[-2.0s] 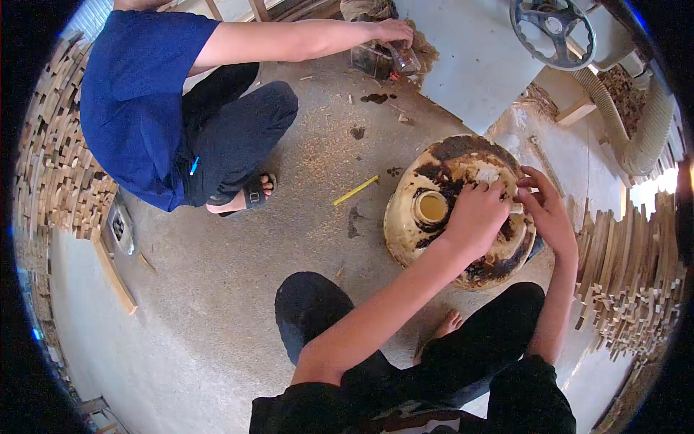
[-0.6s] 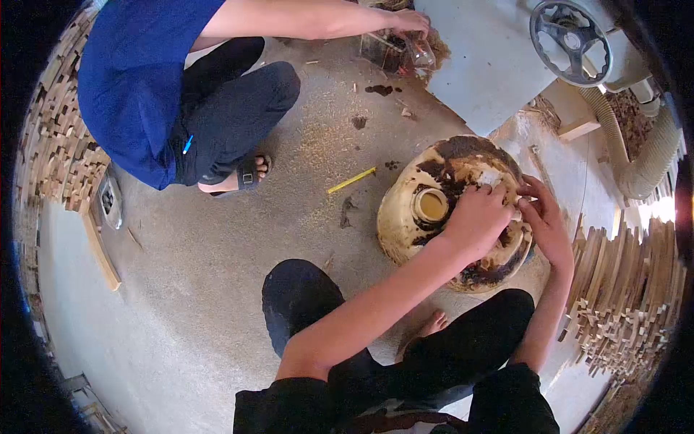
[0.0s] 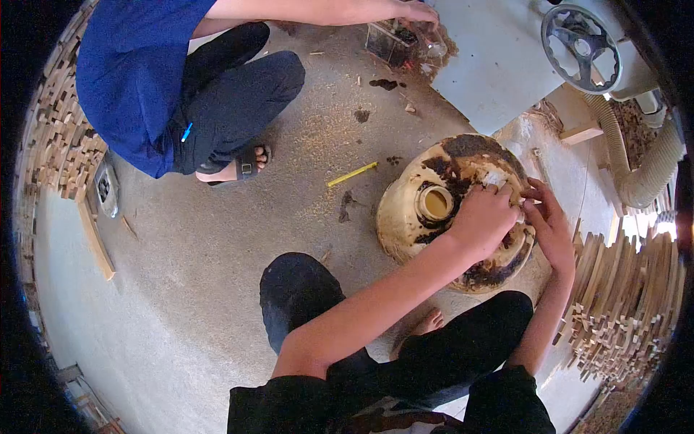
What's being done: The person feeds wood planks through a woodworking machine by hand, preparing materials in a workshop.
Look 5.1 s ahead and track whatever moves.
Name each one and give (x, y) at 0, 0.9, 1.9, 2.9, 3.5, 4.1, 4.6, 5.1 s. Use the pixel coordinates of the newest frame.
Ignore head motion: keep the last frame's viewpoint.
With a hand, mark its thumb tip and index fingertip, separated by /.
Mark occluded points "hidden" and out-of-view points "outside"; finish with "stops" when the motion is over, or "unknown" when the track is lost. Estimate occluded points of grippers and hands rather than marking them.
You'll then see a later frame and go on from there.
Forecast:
stained white plastic jug: (455, 214) (456, 213) (456, 213) (465, 211) (466, 212) (459, 211) (484, 210) (565, 426)
clear cut plastic bottle cup: (432, 46) (432, 46) (432, 46) (432, 46) (432, 46) (431, 98) (515, 44) hidden
left hand: (498, 225)/(505, 213) (499, 226)/(506, 213) (499, 225)/(507, 214) (495, 229)/(506, 214) (498, 228)/(509, 210) (504, 229)/(508, 212) (513, 230)/(519, 212) outside/(569, 407)
right hand: (527, 204)/(530, 181) (527, 206)/(530, 182) (527, 205)/(530, 182) (527, 209)/(529, 184) (531, 197)/(532, 173) (449, 91)/(443, 75) (513, 55)/(513, 54) unknown

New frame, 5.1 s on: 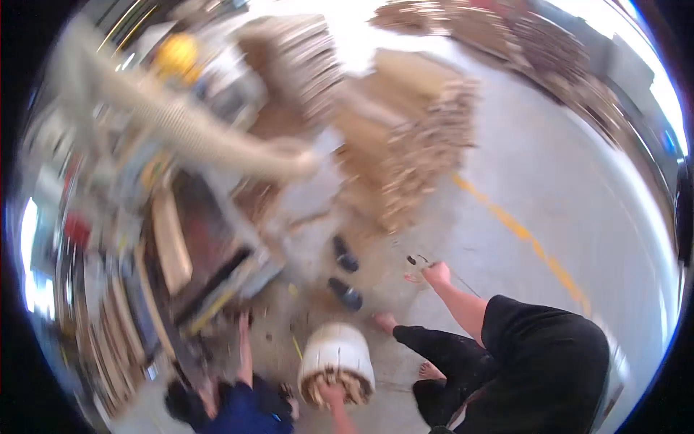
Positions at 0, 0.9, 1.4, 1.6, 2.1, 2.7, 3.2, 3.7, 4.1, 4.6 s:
stained white plastic jug: (336, 367) (594, 202) (623, 159) (638, 151) (635, 163) (648, 159) (655, 158) (661, 156) (664, 162) (668, 166)
clear cut plastic bottle cup: (416, 269) (626, 333) (644, 289) (651, 270) (662, 232) (663, 212) (673, 195) (671, 195) (677, 195) (677, 188)
left hand: (336, 375)/(325, 372) (619, 243)/(616, 238) (624, 157)/(620, 149) (637, 146)/(635, 143) (636, 161)/(632, 158) (648, 160)/(645, 159) (657, 159)/(654, 159) (662, 152)/(660, 152) (664, 154)/(662, 158) (669, 164)/(667, 165)
right hand: (425, 270)/(430, 271) (622, 339)/(617, 351) (641, 294)/(636, 297) (649, 274)/(646, 280) (660, 237)/(658, 241) (661, 216)/(661, 219) (673, 197)/(672, 199) (670, 197)/(669, 197) (677, 197)/(676, 198) (677, 192)/(677, 193)

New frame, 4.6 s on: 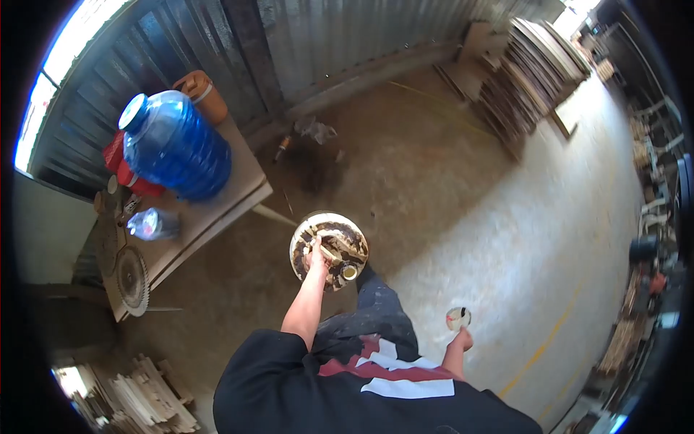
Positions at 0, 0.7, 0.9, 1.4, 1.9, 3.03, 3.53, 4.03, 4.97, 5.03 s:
stained white plastic jug: (329, 251) (329, 144) (323, 142) (311, 139) hidden hidden hidden hidden hidden hidden
clear cut plastic bottle cup: (459, 319) (395, 130) (377, 115) (340, 89) hidden hidden hidden hidden hidden hidden
left hand: (319, 233)/(318, 241) (309, 150)/(317, 154) (308, 146)/(318, 146) (299, 146)/(310, 149) (391, 134)/(389, 147) outside/(497, 431) outside/(476, 432) outside outside outside
right hand: (463, 325)/(461, 328) (406, 145)/(407, 149) (388, 125)/(390, 129) (380, 121)/(382, 130) (460, 273)/(455, 276) (390, 395)/(385, 395) outside outside outside outside

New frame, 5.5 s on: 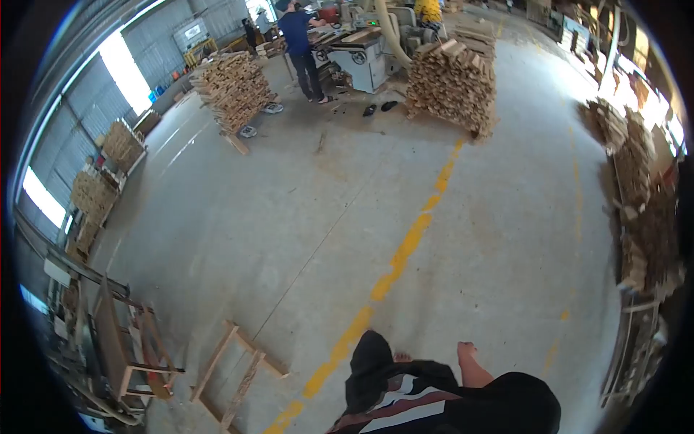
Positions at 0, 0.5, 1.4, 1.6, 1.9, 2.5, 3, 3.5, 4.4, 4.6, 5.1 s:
left hand: (348, 391)/(353, 396) (272, 252)/(270, 259) (274, 155)/(275, 157) (268, 122)/(268, 126) (279, 88)/(280, 91) (298, 94)/(296, 97) (314, 64)/(313, 67) (314, 71)/(314, 75) (299, 67)/(299, 70) (298, 70)/(298, 73) (308, 69)/(307, 71)
right hand: (460, 344)/(465, 345) (407, 235)/(412, 239) (348, 111)/(353, 114) (352, 119)/(356, 123) (350, 128)/(354, 131) (363, 80)/(366, 83) (356, 85)/(356, 89) (366, 72)/(368, 75) (337, 83)/(340, 87) (338, 75)/(341, 79) (366, 62)/(368, 65)

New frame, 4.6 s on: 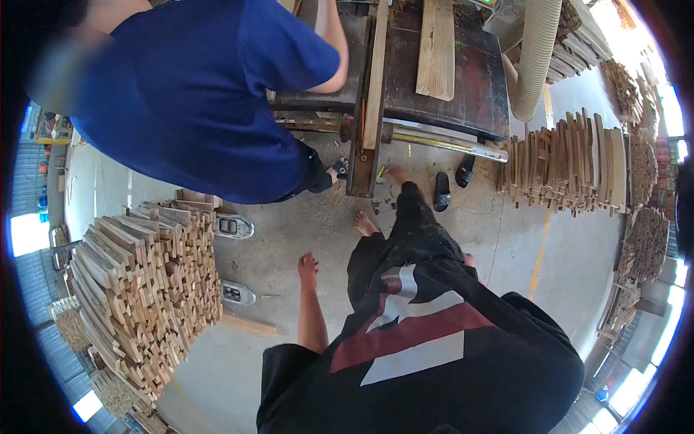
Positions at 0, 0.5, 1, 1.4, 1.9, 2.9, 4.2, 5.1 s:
left hand: (309, 250)/(309, 253) (344, 245)/(345, 248) (387, 210)/(380, 213) (376, 202)/(369, 205) (402, 112)/(389, 108) (376, 113)/(351, 109) (393, 112)/(376, 101) (387, 113)/(370, 104)
right hand: (454, 256)/(459, 256) (505, 194)/(505, 196) (519, 234)/(516, 240) (507, 211)/(503, 216) (517, 143)/(506, 147) (522, 159)/(511, 166) (522, 151)/(516, 158) (521, 150)/(515, 157)

